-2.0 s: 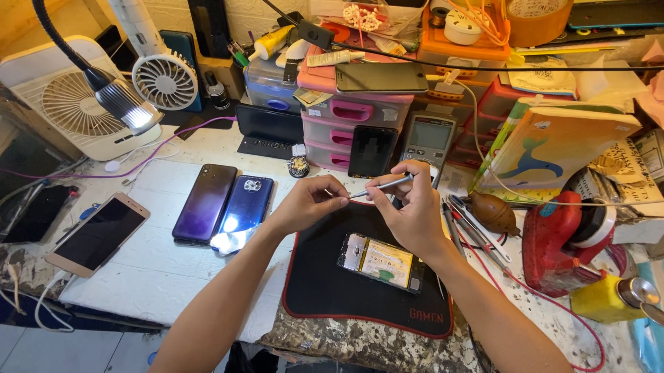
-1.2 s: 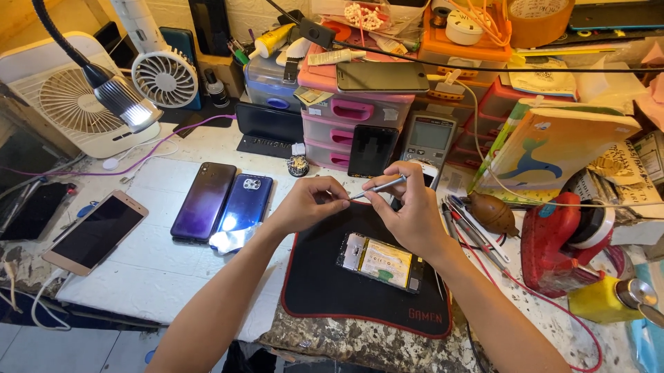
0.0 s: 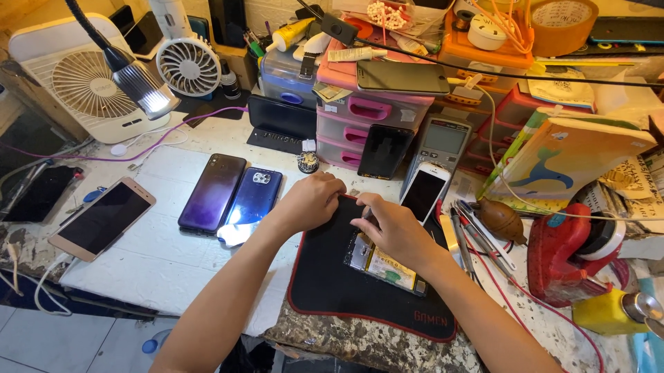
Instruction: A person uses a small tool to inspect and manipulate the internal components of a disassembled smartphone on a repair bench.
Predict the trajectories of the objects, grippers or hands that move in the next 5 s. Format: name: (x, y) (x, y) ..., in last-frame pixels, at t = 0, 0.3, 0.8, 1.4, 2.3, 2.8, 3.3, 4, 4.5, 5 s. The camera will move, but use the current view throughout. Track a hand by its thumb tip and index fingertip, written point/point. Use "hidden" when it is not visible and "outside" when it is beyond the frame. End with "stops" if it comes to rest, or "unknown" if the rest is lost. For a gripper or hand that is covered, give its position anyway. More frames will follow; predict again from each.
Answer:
slim silver precision screwdriver: (368, 212) (362, 213) (359, 207) (359, 212) (357, 214) (363, 197) (358, 196) (364, 189) stops
left hand: (335, 197)/(339, 196) (332, 197)/(336, 197) (331, 197)/(335, 197) (327, 200)/(331, 203) (330, 207)/(333, 208) (333, 210)/(336, 210) (330, 212)/(334, 208) (340, 203)/(344, 201) stops
right hand: (360, 222)/(358, 201) (354, 224)/(348, 203) (354, 219)/(348, 200) (349, 224)/(347, 201) (352, 222)/(348, 204) (354, 205)/(357, 192) (349, 205)/(353, 195) (358, 196)/(366, 185) stops

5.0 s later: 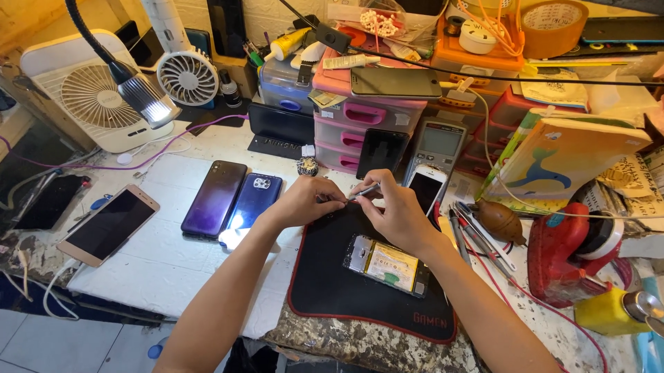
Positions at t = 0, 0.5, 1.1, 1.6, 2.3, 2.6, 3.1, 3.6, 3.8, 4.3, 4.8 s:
slim silver precision screwdriver: (363, 192) (376, 208) (373, 243) (371, 248) (392, 222) (395, 219) (387, 219) (386, 226) (383, 236) (375, 245) (370, 251)
left hand: (341, 206)/(346, 202) (361, 227)/(368, 224) (341, 198)/(351, 198) (340, 198)/(349, 199) (314, 172)/(321, 170) (318, 176)/(324, 174) stops
right hand: (358, 201)/(363, 184) (374, 220)/(371, 199) (371, 257)/(363, 235) (371, 262)/(361, 240) (384, 226)/(389, 207) (389, 224)/(393, 204) (382, 226)/(385, 207) (379, 236)/(380, 214) (374, 245)/(374, 225) (372, 254)/(366, 236) (365, 259)/(360, 243)

